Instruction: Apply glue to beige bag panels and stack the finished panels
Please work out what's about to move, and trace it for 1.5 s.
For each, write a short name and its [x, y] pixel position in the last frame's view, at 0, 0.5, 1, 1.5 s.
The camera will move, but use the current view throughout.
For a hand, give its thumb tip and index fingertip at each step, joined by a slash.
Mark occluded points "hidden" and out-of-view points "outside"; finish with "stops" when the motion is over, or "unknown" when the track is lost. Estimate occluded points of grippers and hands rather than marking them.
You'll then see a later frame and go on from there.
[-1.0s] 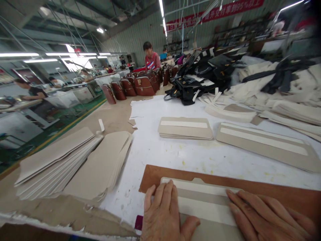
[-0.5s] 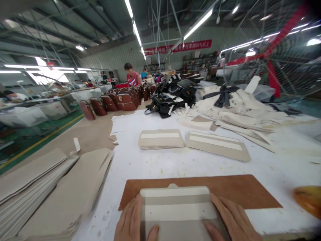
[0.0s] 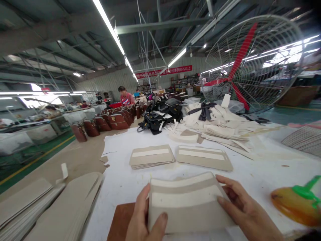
beige bag panel with white strips: [188, 202] [202, 157] [206, 160] [206, 160]
left hand: [158, 209]/[148, 185] [186, 172]/[176, 156] [138, 164]/[134, 161] [137, 163]/[134, 163]
right hand: [218, 193]/[212, 178] [219, 154]/[219, 150] [169, 164]/[170, 159] [170, 157]/[172, 155]

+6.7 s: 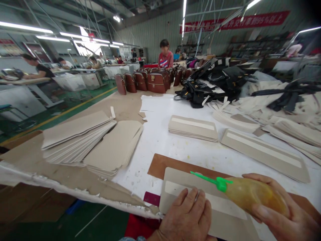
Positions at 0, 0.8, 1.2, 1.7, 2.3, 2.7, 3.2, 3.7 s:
beige bag panel with white strips: [208, 203] [203, 197] [203, 197] [204, 197] [205, 198] [205, 200] stops
amber glue bottle with green nozzle: [251, 195] [202, 173] [197, 170] [194, 168] [194, 167] [192, 165] [198, 166] [210, 167]
left hand: outside/[208, 202] [211, 220]/[209, 202] [211, 218]/[209, 203] [208, 218]/[209, 202] [213, 222]/[208, 201] [221, 235]/[208, 202] [224, 240]/[208, 202] outside/[208, 201]
right hand: [244, 193]/[243, 180] [194, 171]/[197, 166] [189, 168]/[192, 163] [187, 167]/[188, 163] [188, 163]/[189, 162] [186, 162]/[186, 160] [192, 163]/[192, 161] [203, 164]/[204, 163]

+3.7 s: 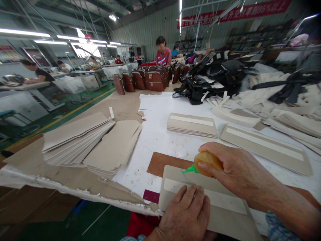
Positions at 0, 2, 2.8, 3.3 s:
amber glue bottle with green nozzle: [208, 164] [292, 188] [253, 177] [261, 179]
left hand: [223, 238]/[208, 198] [220, 232]/[207, 198] stops
right hand: [201, 161]/[202, 160] [276, 178]/[276, 176] [239, 172]/[241, 170] [245, 172]/[245, 171]

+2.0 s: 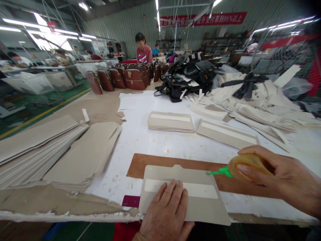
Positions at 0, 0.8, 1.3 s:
amber glue bottle with green nozzle: [248, 169] [221, 165] [226, 166]
right hand: [237, 164]/[238, 161] [210, 163]/[213, 160] [214, 162]/[216, 161]

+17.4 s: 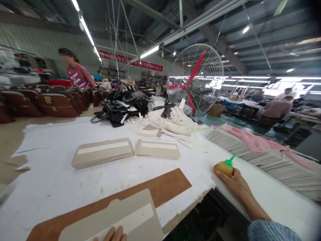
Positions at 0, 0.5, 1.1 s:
amber glue bottle with green nozzle: [224, 168] [200, 177] [150, 196]

